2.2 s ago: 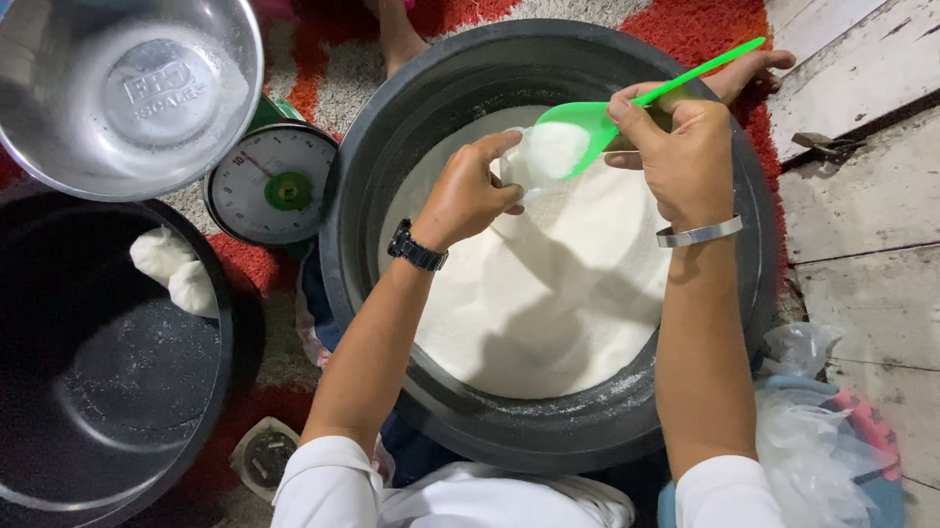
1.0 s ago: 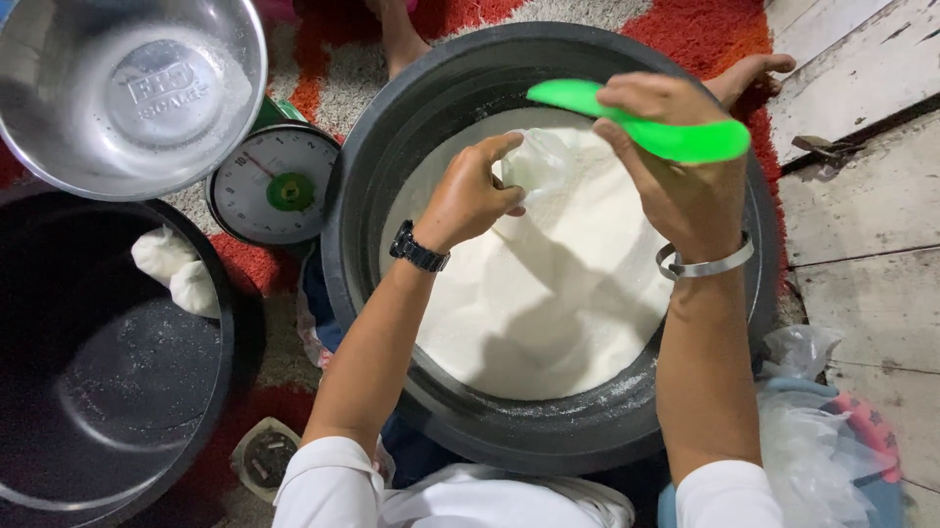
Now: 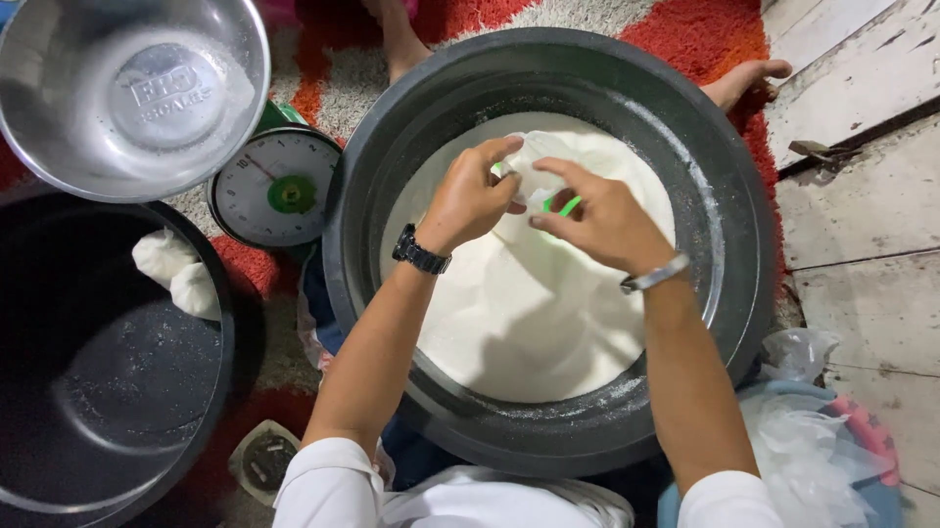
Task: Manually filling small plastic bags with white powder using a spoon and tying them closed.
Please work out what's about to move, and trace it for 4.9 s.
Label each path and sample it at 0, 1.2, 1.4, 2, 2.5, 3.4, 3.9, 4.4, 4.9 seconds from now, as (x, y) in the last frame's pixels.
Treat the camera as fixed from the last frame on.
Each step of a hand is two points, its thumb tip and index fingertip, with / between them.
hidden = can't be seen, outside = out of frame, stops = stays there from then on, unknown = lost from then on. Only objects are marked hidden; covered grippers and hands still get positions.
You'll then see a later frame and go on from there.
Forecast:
small clear plastic bag of white powder: (533, 176) (538, 181) (540, 195) (574, 199) (605, 189) (618, 178) (603, 69) (218, 27) (188, 84)
left hand: (511, 183)/(519, 143) (531, 170)/(520, 136) (555, 185)/(556, 120) (570, 197)/(584, 181) (537, 161)/(542, 216) (578, 158)/(576, 198) (519, 145)/(562, 177) (573, 180)/(567, 186) (590, 172)/(581, 189)
right hand: (536, 223)/(534, 167) (571, 173)/(591, 172) (566, 177)/(591, 174) (546, 217)/(536, 189) (693, 132)/(633, 144) (720, 121)/(655, 130) outside outside outside

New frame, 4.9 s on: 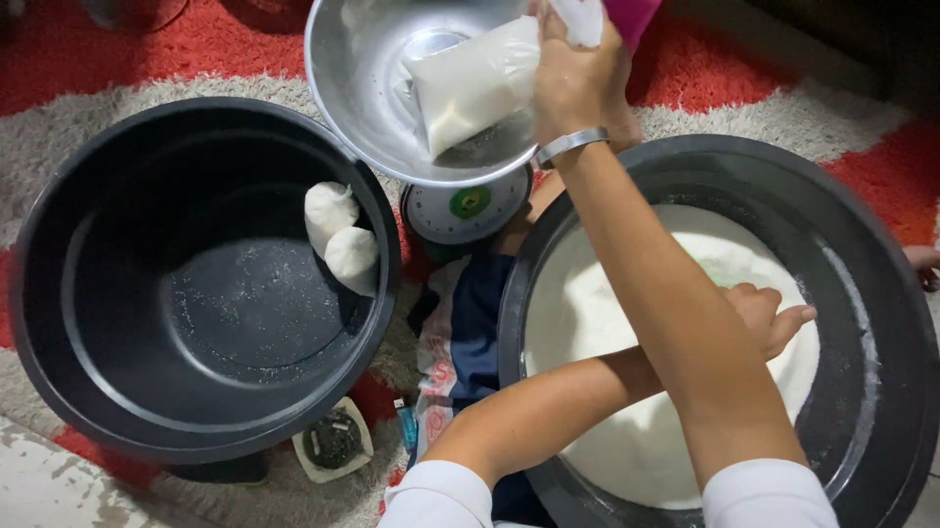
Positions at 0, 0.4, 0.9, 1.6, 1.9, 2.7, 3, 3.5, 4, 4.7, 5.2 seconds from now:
green plastic spoon: (842, 341) (842, 341) (842, 341) (842, 341) (842, 341) (842, 341) (842, 341) (842, 341) (798, 352) (842, 377) (842, 377)
small clear plastic bag of white powder: (482, 81) (503, 83) (519, 77) (515, 87) (540, 76) (865, 335) (847, 323) (842, 320) (875, 325) (717, 321) (727, 327)
left hand: (804, 313)/(769, 319) (780, 320)/(750, 321) (636, 300)/(624, 300) (726, 336)/(712, 331) (721, 341)/(711, 336) (673, 295)/(668, 285) (665, 343)/(654, 335) (672, 280)/(683, 254) (665, 291)/(670, 299) (704, 328)/(726, 287) (739, 321)/(752, 299)
right hand: (548, 10)/(548, 1) (603, 18)/outside (703, 36)/(655, 39) (608, 32)/(597, 39) (612, 2)/(597, 24) (927, 332)/(935, 329) (898, 319)/(907, 313) (906, 313)/(910, 312) (927, 320)/(931, 321) (782, 327)/(780, 316) (784, 337)/(807, 330)

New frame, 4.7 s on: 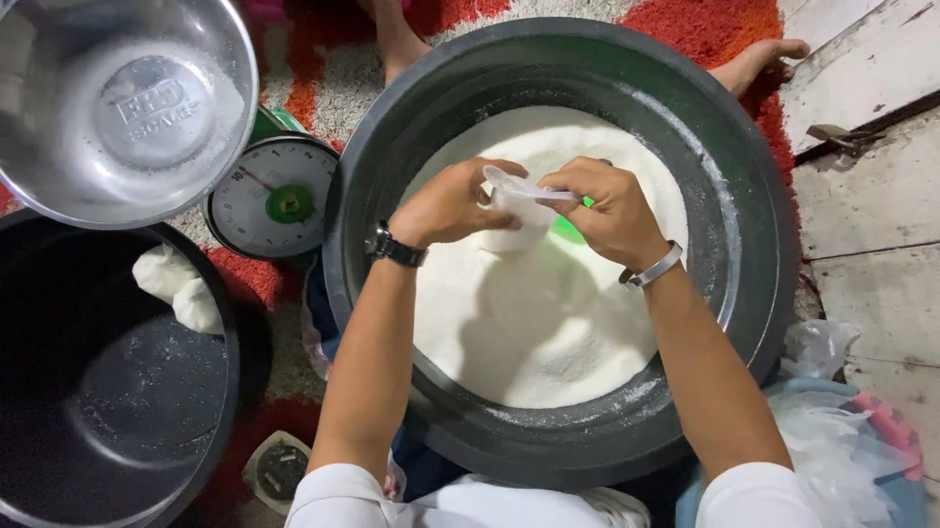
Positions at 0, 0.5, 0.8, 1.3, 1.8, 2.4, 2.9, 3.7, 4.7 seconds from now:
small clear plastic bag of white powder: (519, 214) (524, 217) (529, 215) (528, 214) (532, 214) (529, 210) (553, 209) (546, 219) (539, 221)
left hand: (508, 226)/(515, 179) (519, 208)/(523, 182) (515, 201)/(518, 183) (512, 202)/(507, 187) (510, 201)/(502, 186) (490, 196)/(488, 178) (524, 191)/(557, 144) (535, 187)/(535, 184) (532, 183)/(531, 190)
right hand: (550, 197)/(541, 188) (561, 203)/(574, 188) (595, 201)/(596, 181) (591, 184)/(583, 178) (614, 178)/(597, 170) (594, 171)/(584, 170) (592, 170)/(584, 174) (566, 180)/(563, 182) (563, 184)/(557, 176)

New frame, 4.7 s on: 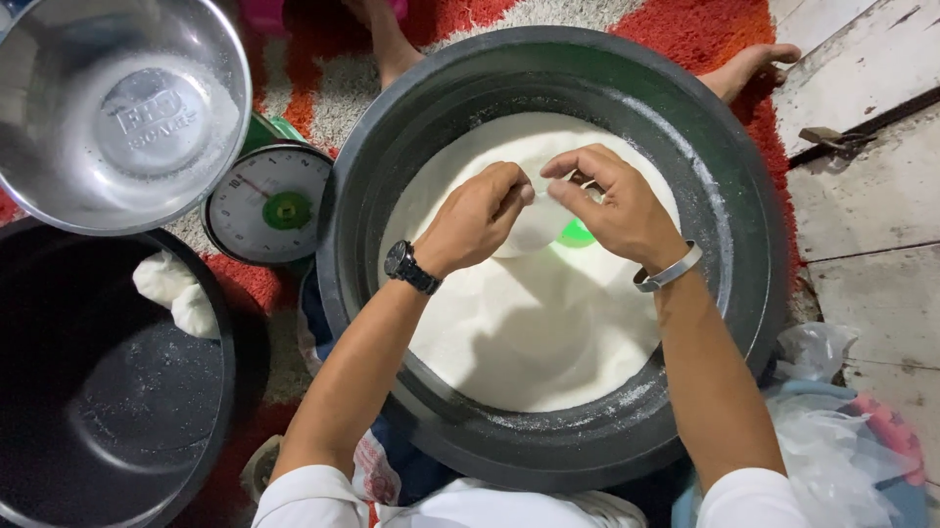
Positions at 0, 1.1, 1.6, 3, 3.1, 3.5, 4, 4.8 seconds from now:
left hand: (524, 189)/(523, 196) (526, 210)/(527, 191) (522, 191)/(523, 207) (521, 206)/(523, 203) (522, 205)/(523, 205) (521, 201)/(522, 205) (518, 208)/(522, 207) (521, 215)/(526, 200)
right hand: (553, 189)/(548, 182) (544, 198)/(545, 204) (542, 205)/(537, 196) (545, 202)/(545, 202) (546, 202)/(543, 201) (543, 205)/(541, 206) stops

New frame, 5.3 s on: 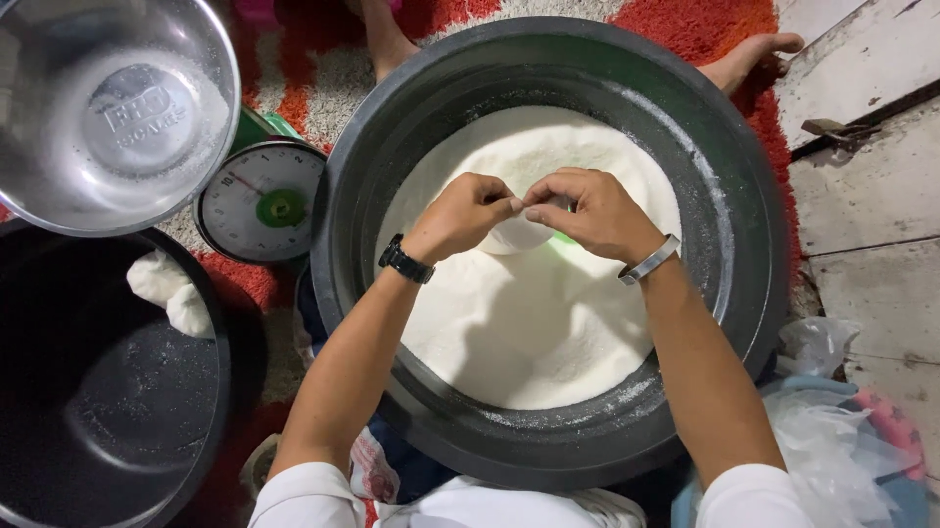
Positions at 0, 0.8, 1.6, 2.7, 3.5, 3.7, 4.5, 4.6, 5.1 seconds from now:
left hand: (512, 207)/(511, 213) (512, 216)/(514, 214) (509, 220)/(509, 211) (508, 213)/(509, 214) (508, 220)/(509, 217) (508, 213)/(507, 218) (503, 224)/(506, 222) (507, 225)/(506, 219) (499, 217)/(495, 208)
right hand: (532, 212)/(530, 209) (530, 211)/(529, 210) (536, 204)/(538, 215) (531, 215)/(527, 214) (533, 216)/(528, 216) (529, 228)/(525, 216) (534, 220)/(531, 221) (534, 222)/(534, 222) (528, 213)/(542, 230)

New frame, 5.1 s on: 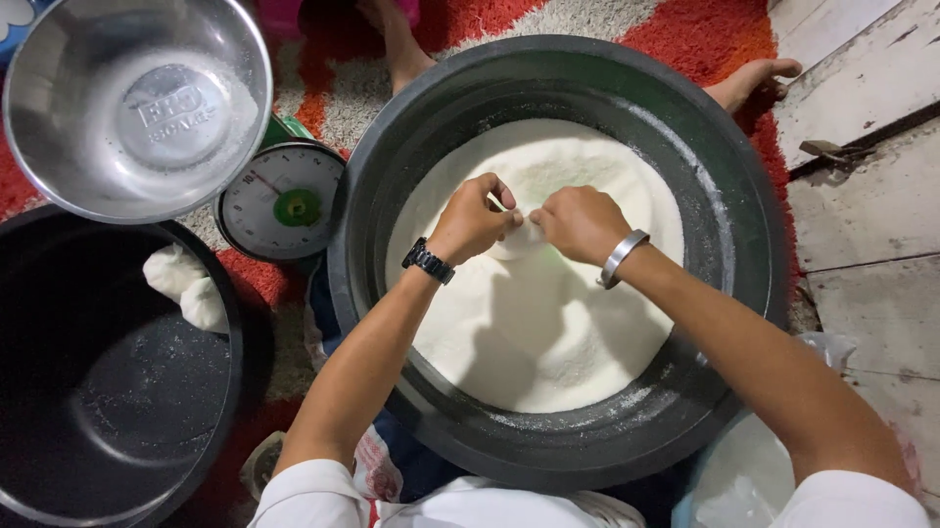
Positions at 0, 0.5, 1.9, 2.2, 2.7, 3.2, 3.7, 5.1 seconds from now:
small clear plastic bag of white powder: (519, 241) (518, 240) (503, 261) (512, 264) (520, 250) stops
left hand: (515, 219)/(511, 210) (505, 230)/(490, 220) (503, 240)/(505, 256) (511, 240)/(504, 244) (511, 228)/(515, 224) (516, 233)/(523, 230) (516, 231)/(526, 224) (515, 231)/(516, 224)
right hand: (543, 216)/(555, 233) (523, 203)/(525, 215) (515, 249)/(496, 243) (527, 247)/(509, 243) (535, 228)/(529, 229) (540, 225)/(541, 218) (540, 228)/(532, 224) (531, 222)/(530, 226)

